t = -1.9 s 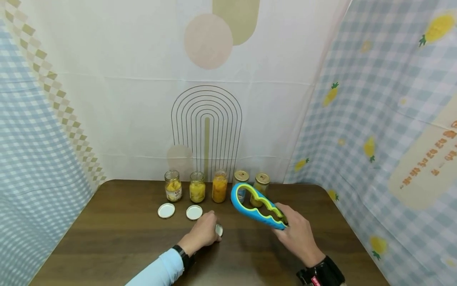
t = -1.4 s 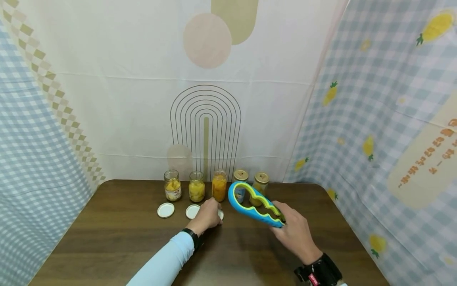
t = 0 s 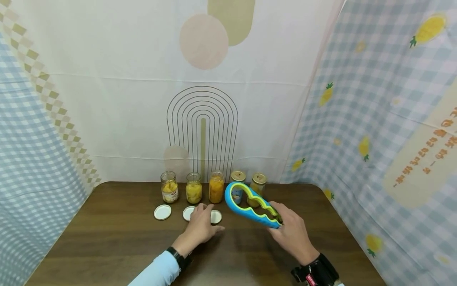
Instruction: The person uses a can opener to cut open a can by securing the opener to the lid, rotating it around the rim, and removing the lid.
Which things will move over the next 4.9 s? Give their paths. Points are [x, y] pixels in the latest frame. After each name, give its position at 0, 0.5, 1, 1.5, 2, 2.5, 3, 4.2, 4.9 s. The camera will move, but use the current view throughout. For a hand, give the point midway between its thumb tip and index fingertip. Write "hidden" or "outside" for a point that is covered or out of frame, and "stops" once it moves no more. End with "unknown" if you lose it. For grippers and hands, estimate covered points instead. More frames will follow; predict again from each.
glass jar with blue label: [237, 188] [237, 188] [237, 188] [237, 188] [237, 188] [237, 188] [237, 187] hidden [244, 223]
gold jar lid with white inside: [239, 176] [239, 176] [239, 176] [239, 176] [239, 176] [239, 176] [239, 175] hidden [249, 215]
left hand: [221, 217] [214, 233] [216, 232] [228, 217] [235, 199] [236, 192] [239, 187] unknown

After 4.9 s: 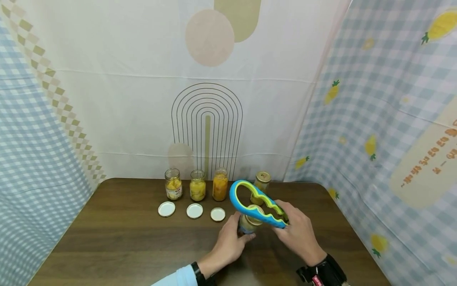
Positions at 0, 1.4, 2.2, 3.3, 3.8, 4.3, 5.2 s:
blue and green jar opener: [258, 204] [249, 209] [246, 216] [252, 211] [261, 208] [265, 207] [261, 210]
glass jar with blue label: [249, 222] [246, 223] [244, 230] [237, 224] [230, 220] [231, 213] [240, 198]
gold jar lid with white inside: [254, 214] [253, 211] [252, 217] [257, 212] [264, 210] [268, 209] [264, 212]
left hand: [253, 222] [250, 220] [250, 228] [243, 225] [236, 221] [237, 214] [246, 200]

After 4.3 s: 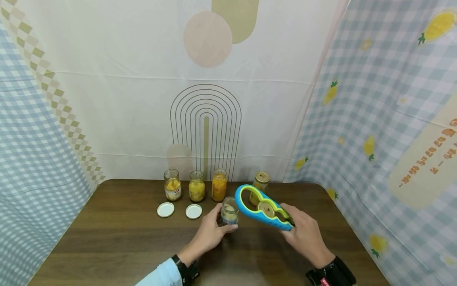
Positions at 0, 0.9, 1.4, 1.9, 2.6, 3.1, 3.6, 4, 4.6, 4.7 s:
blue and green jar opener: [264, 207] [260, 211] [258, 211] [256, 211] stops
glass jar with blue label: [229, 213] [239, 198] [238, 195] [238, 189] [240, 184] stops
gold jar lid with white inside: [266, 209] [263, 212] [260, 213] stops
left hand: [236, 214] [245, 200] [244, 199] [243, 193] [240, 188] [239, 193] [241, 213] [234, 229] [235, 234] [238, 233]
right hand: [280, 215] [277, 218] [274, 218] [272, 218] stops

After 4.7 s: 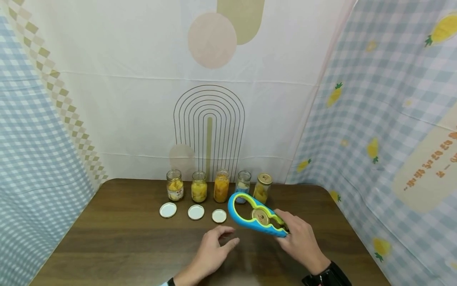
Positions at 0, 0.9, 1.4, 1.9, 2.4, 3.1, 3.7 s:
blue and green jar opener: [257, 214] [244, 215] [244, 216] [253, 209] [264, 208] stops
gold jar lid with white inside: [261, 216] [249, 218] [248, 218] [234, 222] [220, 226] [222, 235] [236, 241]
left hand: [240, 234] [249, 208] [249, 209] [243, 218] [228, 221] [231, 235] [242, 244]
right hand: [274, 222] [265, 218] [264, 220] [271, 216] [281, 215] stops

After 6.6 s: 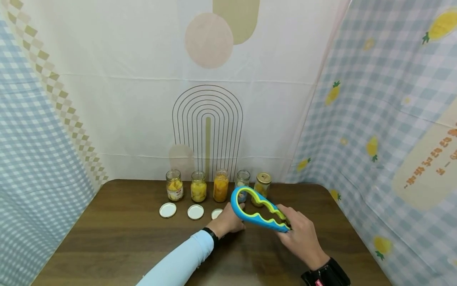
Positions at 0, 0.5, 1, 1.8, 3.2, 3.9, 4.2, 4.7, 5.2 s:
blue and green jar opener: [260, 209] [262, 208] [268, 206] [269, 208] [276, 207] [274, 206] stops
glass jar of yellow fruit: [261, 191] [261, 191] [261, 191] [261, 191] [261, 191] [262, 189] [263, 189] [264, 193] [264, 204]
gold jar lid with printed logo: [264, 178] [264, 178] [264, 178] [264, 178] [264, 178] [264, 177] [264, 177] [266, 180] [270, 191]
left hand: [247, 215] [249, 221] [241, 234] [238, 238] [270, 204] [269, 192] [269, 192] [271, 193] [269, 206]
right hand: [277, 216] [280, 215] [285, 214] [286, 216] [293, 215] stops

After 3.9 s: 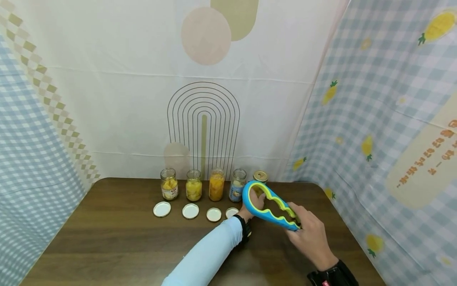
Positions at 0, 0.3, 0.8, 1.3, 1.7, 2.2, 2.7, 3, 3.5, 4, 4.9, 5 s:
blue and green jar opener: [271, 205] [272, 205] [272, 205] [271, 203] [266, 206] [258, 209] [253, 210] [253, 210] [254, 211] [251, 216] stops
glass jar of yellow fruit: [258, 188] [259, 188] [260, 192] [261, 204] [250, 219] [245, 223] [248, 225] [248, 225] [248, 225] [246, 231] [244, 235] [244, 235]
gold jar lid with printed logo: [260, 176] [260, 176] [262, 179] [266, 191] [255, 206] [253, 210] [258, 212] [258, 212] [258, 213] [257, 218] stops
left hand: [265, 191] [265, 191] [267, 192] [265, 205] [256, 216] [251, 219] [254, 220] [254, 221] [254, 221] [253, 225] [252, 232] [251, 232]
right hand: [287, 214] [288, 214] [289, 214] [288, 211] [284, 213] [276, 215] [274, 215] [274, 215] [275, 216] [272, 217] stops

